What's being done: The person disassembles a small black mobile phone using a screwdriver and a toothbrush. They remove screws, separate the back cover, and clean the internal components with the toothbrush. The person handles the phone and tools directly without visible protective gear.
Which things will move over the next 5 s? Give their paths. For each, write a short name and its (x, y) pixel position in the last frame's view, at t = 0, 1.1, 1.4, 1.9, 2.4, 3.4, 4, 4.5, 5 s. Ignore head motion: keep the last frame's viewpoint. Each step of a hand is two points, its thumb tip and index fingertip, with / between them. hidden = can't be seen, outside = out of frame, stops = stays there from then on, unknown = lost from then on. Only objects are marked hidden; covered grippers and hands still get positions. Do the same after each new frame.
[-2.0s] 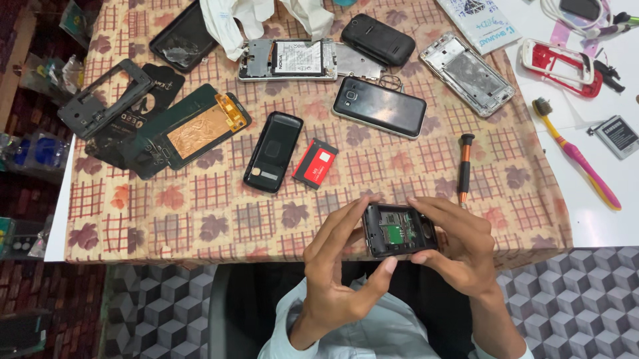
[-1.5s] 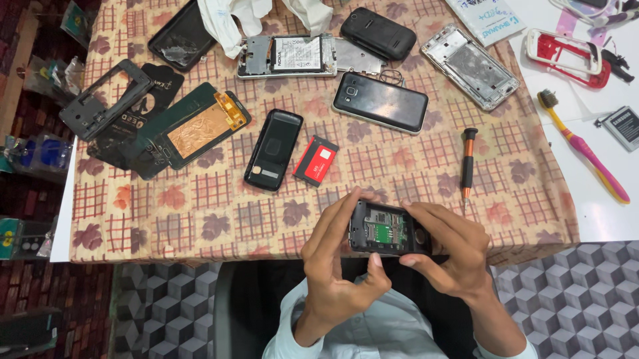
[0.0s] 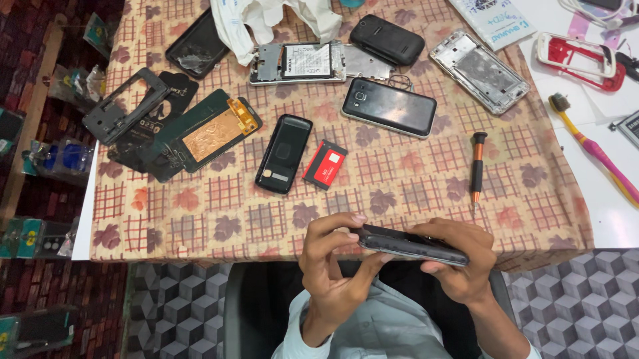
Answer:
small black phone with exposed circuit board: (411, 245) (420, 244) (416, 250) (409, 246) (385, 257) (372, 262) (378, 253) (381, 254) (384, 254)
left hand: (391, 252)/(354, 234) (395, 253)/(383, 235) (406, 251)/(392, 233) (388, 249)/(373, 239) (417, 281)/(356, 237) (376, 255)/(364, 255) (385, 270)/(348, 267) (399, 278)/(363, 273) (384, 273)/(355, 270)
right hand: (419, 269)/(417, 225) (415, 256)/(428, 234) (404, 250)/(416, 230) (423, 270)/(409, 233) (410, 272)/(393, 239) (369, 276)/(361, 234) (373, 274)/(367, 227) (384, 278)/(373, 224) (381, 275)/(374, 221)

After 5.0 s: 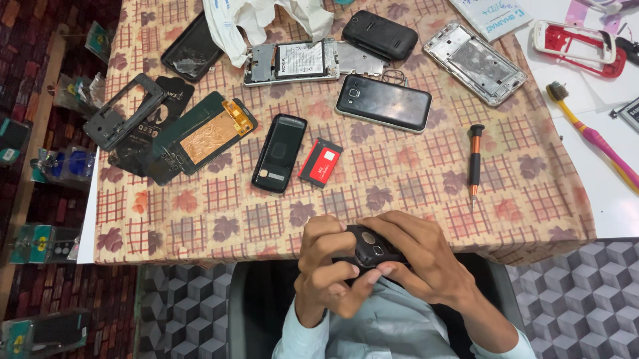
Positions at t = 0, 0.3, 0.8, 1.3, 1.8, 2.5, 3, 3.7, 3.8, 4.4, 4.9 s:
small black phone with exposed circuit board: (379, 250) (380, 250) (380, 251) (372, 246) (374, 256) (380, 248) (359, 255) (359, 262) (358, 262) (367, 251) (362, 236)
left hand: (380, 270)/(349, 267) (378, 264)/(352, 273) (384, 267)/(355, 269) (364, 247)/(357, 254) (385, 274)/(386, 272) (386, 253)/(393, 248) (377, 246)/(352, 242) (398, 263)/(330, 249) (397, 268)/(329, 248) (359, 268)/(338, 219) (343, 257)/(336, 200)
right hand: (377, 272)/(370, 218) (384, 267)/(371, 219) (385, 270)/(372, 225) (391, 251)/(371, 222) (392, 255)/(375, 228) (386, 250)/(368, 230) (383, 266)/(366, 232) (392, 280)/(365, 243) (389, 280)/(364, 242) (374, 276)/(363, 228) (362, 264)/(360, 218)

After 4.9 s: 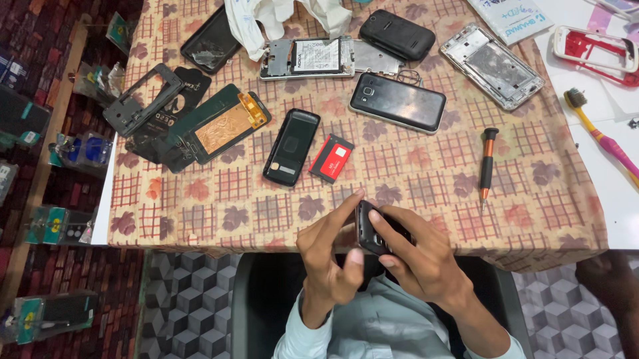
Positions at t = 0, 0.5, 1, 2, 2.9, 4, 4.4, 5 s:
small black phone with exposed circuit board: (377, 230) (376, 228) (377, 224) (373, 212) (377, 215) (378, 217) (379, 222) (376, 227)
left hand: (357, 249)/(353, 193) (362, 242)/(354, 188) (356, 237)/(352, 182) (343, 223)/(348, 173) (351, 222)/(356, 181) (347, 222)/(351, 180) (337, 234)/(350, 186) (336, 241)/(347, 195)
right hand: (376, 258)/(376, 213) (371, 251)/(372, 211) (369, 243)/(368, 205) (377, 238)/(374, 194) (376, 238)/(374, 195) (372, 241)/(368, 201) (371, 243)/(369, 208) (374, 251)/(365, 215)

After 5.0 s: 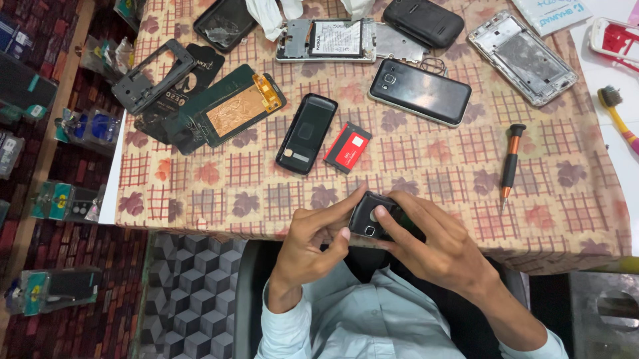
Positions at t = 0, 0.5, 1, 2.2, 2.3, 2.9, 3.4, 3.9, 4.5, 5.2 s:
small black phone with exposed circuit board: (387, 220) (387, 222) (389, 230) (384, 238) (384, 239) (393, 237) (389, 228) (380, 170) (382, 164) (379, 161)
left hand: (344, 232)/(359, 186) (343, 233)/(359, 189) (348, 225)/(362, 198) (346, 224)/(346, 216) (347, 223)/(347, 216) (350, 237)/(355, 223) (345, 241)/(347, 232) (351, 203)/(350, 193) (368, 208)/(363, 203) (366, 203)/(362, 196)
right hand: (382, 244)/(378, 208) (380, 244)/(377, 213) (381, 250)/(374, 221) (396, 249)/(371, 233) (397, 249)/(373, 234) (396, 256)/(368, 249) (388, 248)/(361, 237) (388, 199)/(407, 139) (372, 199)/(403, 129) (373, 197)/(400, 132)

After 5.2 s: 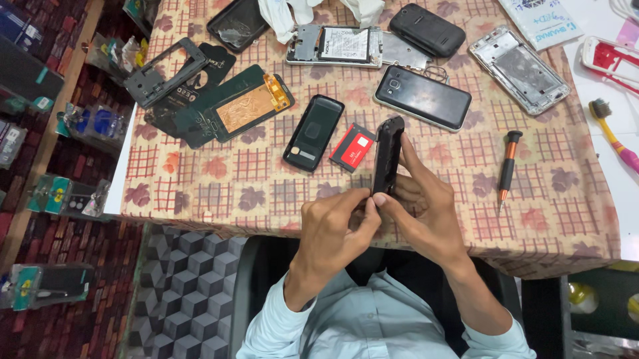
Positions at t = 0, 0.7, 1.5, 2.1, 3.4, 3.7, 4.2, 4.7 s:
small black phone with exposed circuit board: (386, 162) (384, 166) (376, 202) (402, 172) (429, 177) (405, 174) (402, 201) (424, 198)
orange and black screwdriver: (507, 172) (507, 172) (507, 172) (507, 172) (507, 172) (507, 172) (518, 170) (547, 186)
left hand: (373, 201)/(368, 195) (369, 177)/(369, 173) (368, 159)/(367, 148) (372, 172)/(374, 154) (411, 221)/(403, 179) (382, 207)/(375, 182) (384, 227)/(379, 181) (403, 233)/(400, 182)
right hand: (379, 196)/(408, 134) (379, 203)/(387, 161) (400, 198)/(380, 164) (404, 202)/(415, 156) (430, 190)/(462, 165) (483, 162)/(497, 157) (519, 172)/(527, 126) (542, 195)/(596, 165)

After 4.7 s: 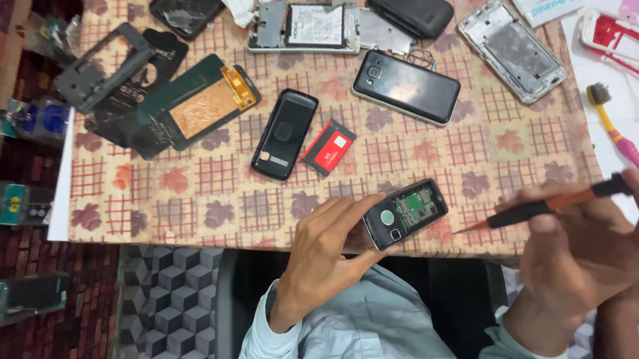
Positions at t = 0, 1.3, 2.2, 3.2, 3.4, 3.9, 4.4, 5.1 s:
small black phone with exposed circuit board: (405, 213) (404, 195) (394, 189) (417, 192) (422, 203) (423, 207) (424, 209) (424, 212)
orange and black screwdriver: (544, 204) (519, 214) (565, 236) (558, 220) (564, 215) (582, 269) (578, 289) (578, 298)
left hand: (382, 251)/(379, 196) (388, 238)/(377, 173) (369, 228)/(351, 156) (427, 235)/(406, 162) (437, 229)/(420, 177) (422, 232)/(422, 183) (423, 233)/(422, 184) (430, 239)/(423, 189)
right hand: (536, 210)/(601, 181) (521, 210)/(542, 194) (584, 260)/(567, 234) (564, 219)/(584, 220) (568, 206)/(588, 208) (584, 264)/(591, 257) (577, 289)/(590, 274) (572, 287)/(576, 275)

